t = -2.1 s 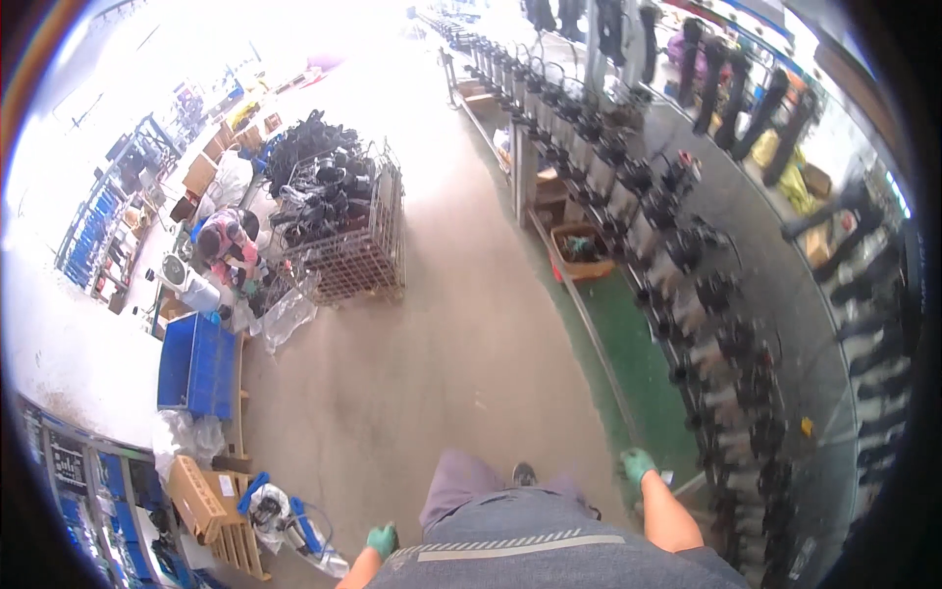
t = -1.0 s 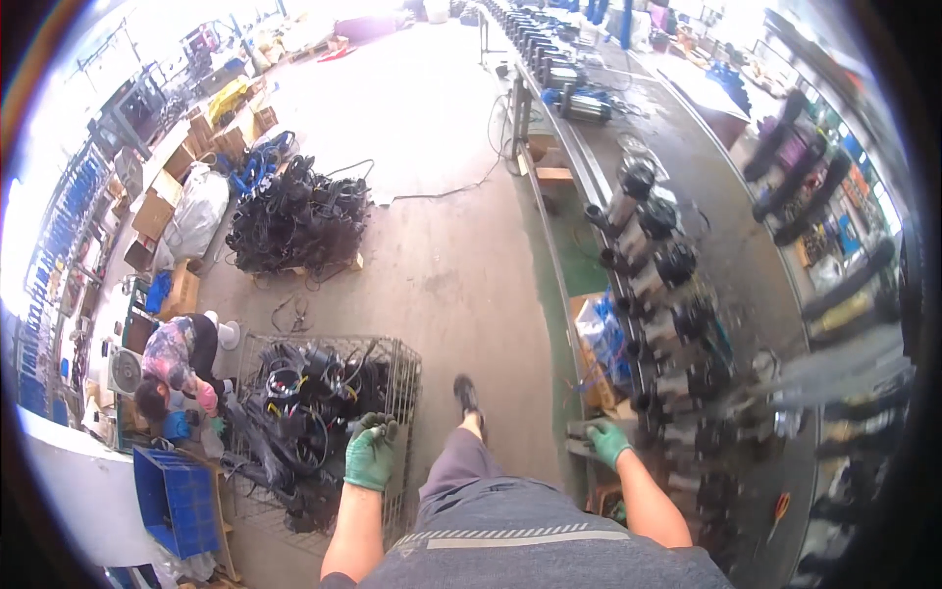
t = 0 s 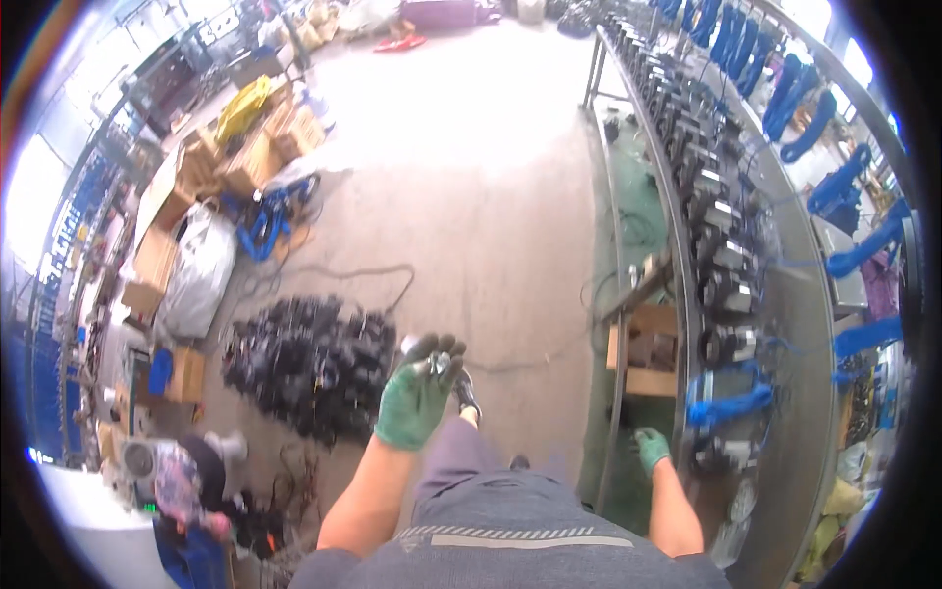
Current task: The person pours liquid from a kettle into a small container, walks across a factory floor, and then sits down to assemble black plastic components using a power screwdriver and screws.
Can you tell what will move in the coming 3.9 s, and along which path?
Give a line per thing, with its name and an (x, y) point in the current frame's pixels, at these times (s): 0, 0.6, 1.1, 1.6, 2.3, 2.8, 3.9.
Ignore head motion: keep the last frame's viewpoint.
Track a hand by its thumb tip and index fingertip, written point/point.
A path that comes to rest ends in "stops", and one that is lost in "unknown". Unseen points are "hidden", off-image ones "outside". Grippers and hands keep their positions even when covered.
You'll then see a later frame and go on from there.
left hand: (423, 357)/(435, 334) (408, 167)/(414, 165) (384, 162)/(385, 161) (446, 44)/(448, 43) (491, 22)/(491, 22) outside outside
right hand: (637, 431)/(634, 429) (575, 381)/(580, 388) (574, 85)/(578, 90) (555, 157)/(554, 164) (583, 56)/(587, 60) (580, 65)/(579, 69) (592, 33)/(591, 37)

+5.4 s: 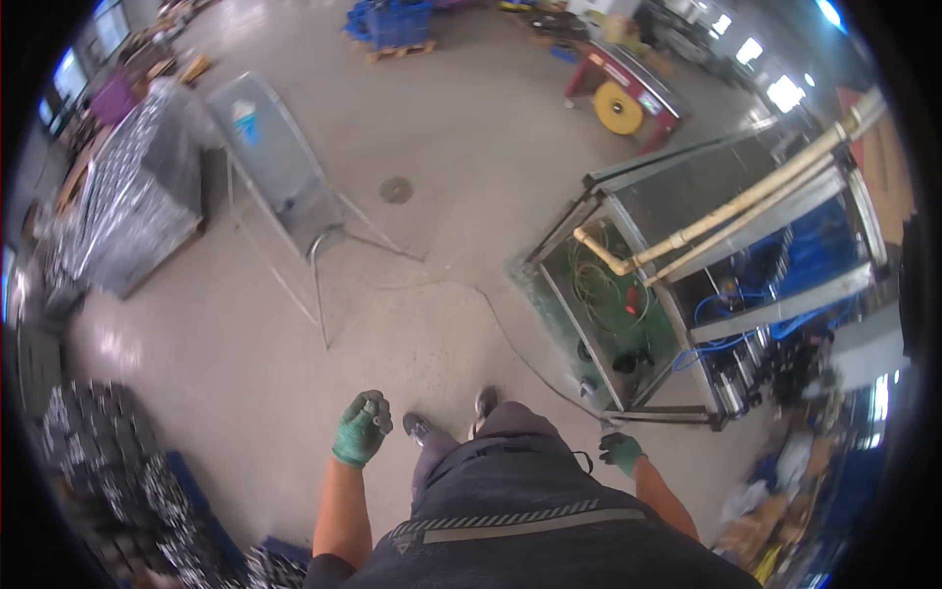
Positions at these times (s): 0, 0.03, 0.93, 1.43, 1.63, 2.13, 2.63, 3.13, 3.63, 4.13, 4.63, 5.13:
handful of screws and washers: (371, 408) (373, 397) (482, 93) hidden hidden hidden hidden hidden hidden hidden hidden hidden
left hand: (375, 404)/(380, 396) (376, 392)/(382, 384) (470, 81)/(485, 86) (482, 50)/(472, 51) (457, 64)/(454, 61) (432, 58)/(432, 57) (490, 14)/(490, 13) (506, 15)/(507, 14) (576, 24)/(575, 25) (594, 30)/(593, 29) (637, 41)/(637, 41) (648, 49)/(648, 47)
right hand: (610, 439)/(605, 440) (605, 441)/(599, 443) (557, 228)/(554, 231) (565, 250)/(561, 256) (532, 212)/(531, 213) (575, 98)/(572, 99) (541, 98)/(538, 103) (594, 55)/(593, 56) (591, 68)/(588, 69) (656, 84)/(655, 84) (653, 89)/(650, 91) (687, 96)/(686, 97)

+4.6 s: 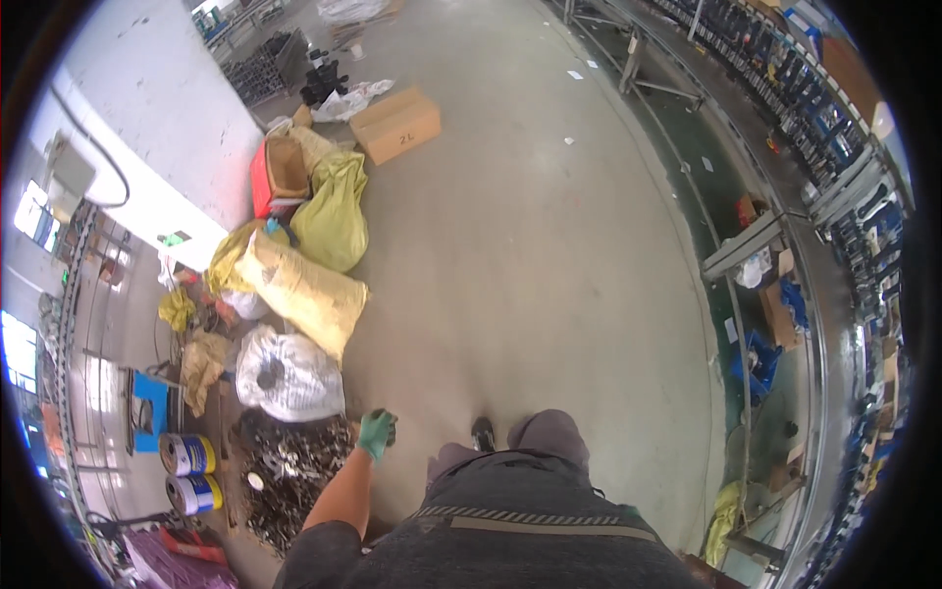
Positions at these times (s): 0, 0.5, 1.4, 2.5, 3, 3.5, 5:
left hand: (391, 412)/(394, 417) (402, 307)/(398, 309) (418, 100)/(416, 102) (373, 21)/(373, 23) (334, 21)/(335, 21) (325, 39)/(327, 38) (328, 43)/(330, 43)
right hand: (604, 510)/(600, 509) (619, 297)/(616, 298) (565, 143)/(565, 147) (466, 33)/(467, 36) (366, 7)/(368, 10) (351, 50)/(352, 53) (346, 67)/(345, 71)

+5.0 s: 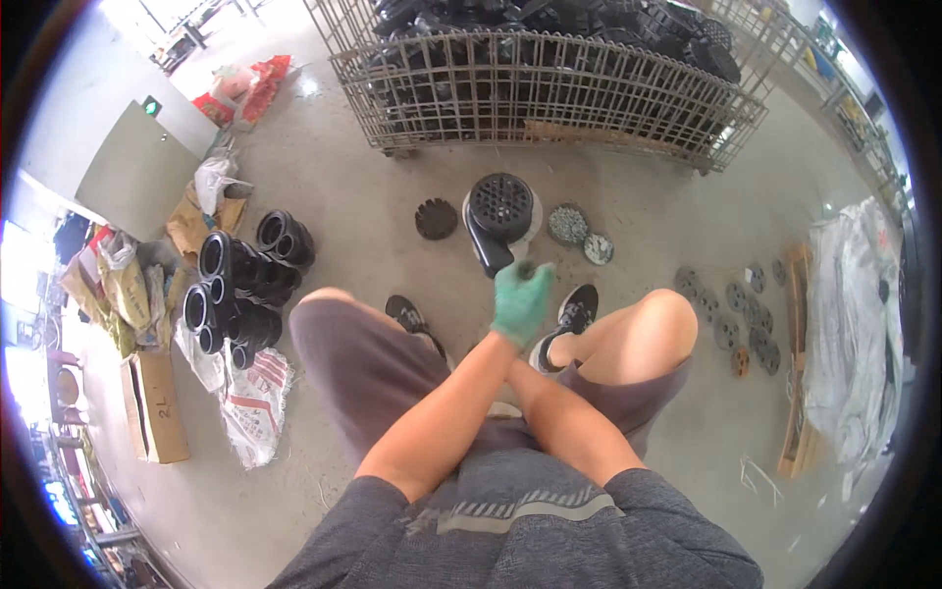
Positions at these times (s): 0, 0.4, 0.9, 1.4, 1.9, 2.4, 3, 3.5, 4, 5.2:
handful of screws and washers: hidden hidden (514, 228) (520, 223) (519, 219) (518, 231) (527, 239) (533, 234) (533, 237) (532, 255)
orange pneumatic screwdriver: (656, 312) (656, 312) (656, 312) (656, 312) (656, 312) (656, 312) (656, 312) (656, 312) (656, 312) (642, 344)
left hand: (550, 264)/(545, 277) (502, 314)/(496, 328) (486, 191)/(523, 195) (503, 187)/(545, 200) (511, 198)/(537, 198) (519, 212)/(535, 216) (529, 228)/(542, 215) (537, 239)/(545, 215) (538, 242)/(546, 217) (533, 252)/(536, 255)
right hand: (484, 339)/(481, 333) (467, 364)/(466, 356) (559, 240)/(556, 231) (531, 247)/(532, 228) (555, 208)/(556, 198) (553, 211)/(550, 203) (546, 224)/(546, 218) (543, 231)/(541, 226) (543, 236)/(541, 231) (651, 313)/(656, 318)

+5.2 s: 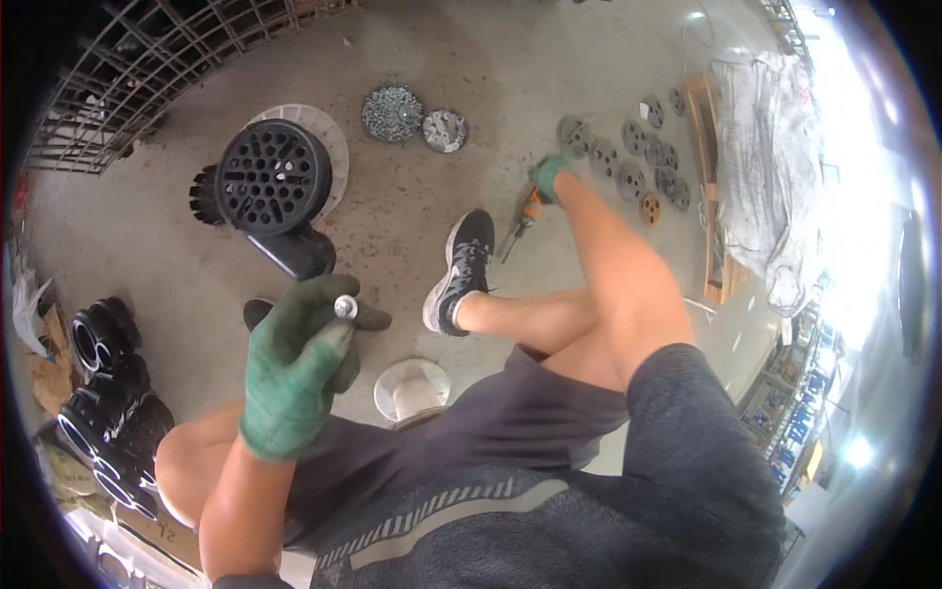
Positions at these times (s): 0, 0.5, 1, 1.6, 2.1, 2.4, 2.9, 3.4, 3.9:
handful of screws and washers: (344, 308) (303, 273) (356, 256) (333, 249) (310, 219) (311, 223) hidden hidden hidden
orange pneumatic screwdriver: (528, 211) (539, 188) (684, 32) (556, 33) (517, 21) (486, 17) (449, 13) outside (323, 6)
left hand: (342, 318)/(350, 287) (302, 283)/(312, 264) (352, 272)/(361, 240) (337, 266)/(349, 234) (307, 234)/(326, 206) (296, 234)/(325, 235) (282, 218)/(297, 215) (262, 163)/(259, 148) (266, 147)/(262, 142)
right hand: (531, 177)/(538, 179) (526, 177)/(526, 188) outside outside outside outside outside outside (261, 26)/outside

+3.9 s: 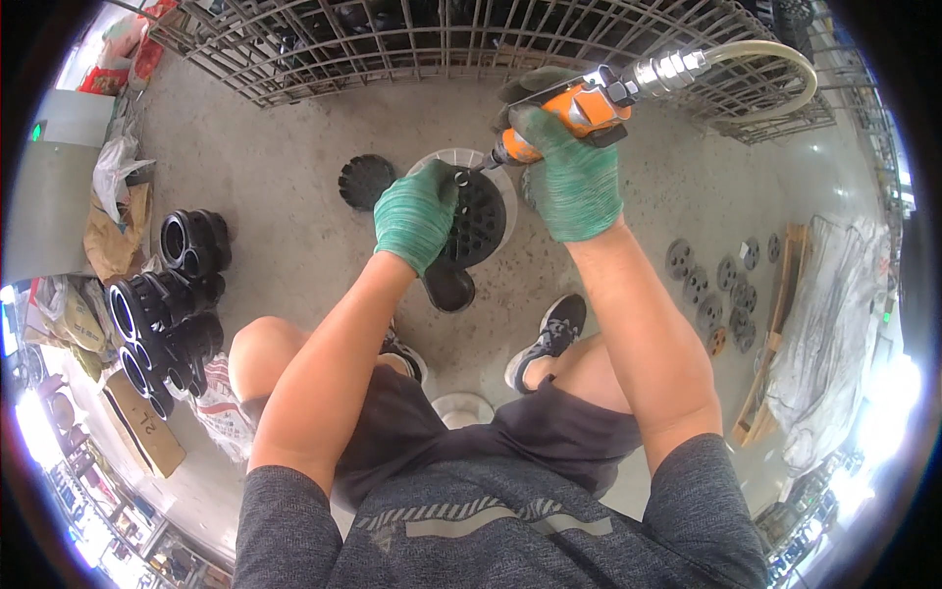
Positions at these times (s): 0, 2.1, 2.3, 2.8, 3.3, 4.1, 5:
handful of screws and washers: hidden (459, 263) (482, 264) (488, 258) (501, 252) (506, 264) (483, 281)
orange pneumatic screwdriver: (567, 118) (715, 247) (722, 246) (724, 241) (579, 260) (574, 265) (561, 267)
left hand: (451, 182)/(447, 175) (456, 269)/(478, 231) (476, 269)/(488, 240) (488, 265)/(495, 250) (500, 266)/(508, 241) (492, 277)/(512, 234) (504, 289)/(496, 261)
right hand: (524, 114)/(531, 85) (731, 222)/(738, 189) (737, 224)/(743, 192) (732, 214)/(731, 183) (523, 283)/(531, 242) (525, 277)/(531, 247) (519, 283)/(519, 252)

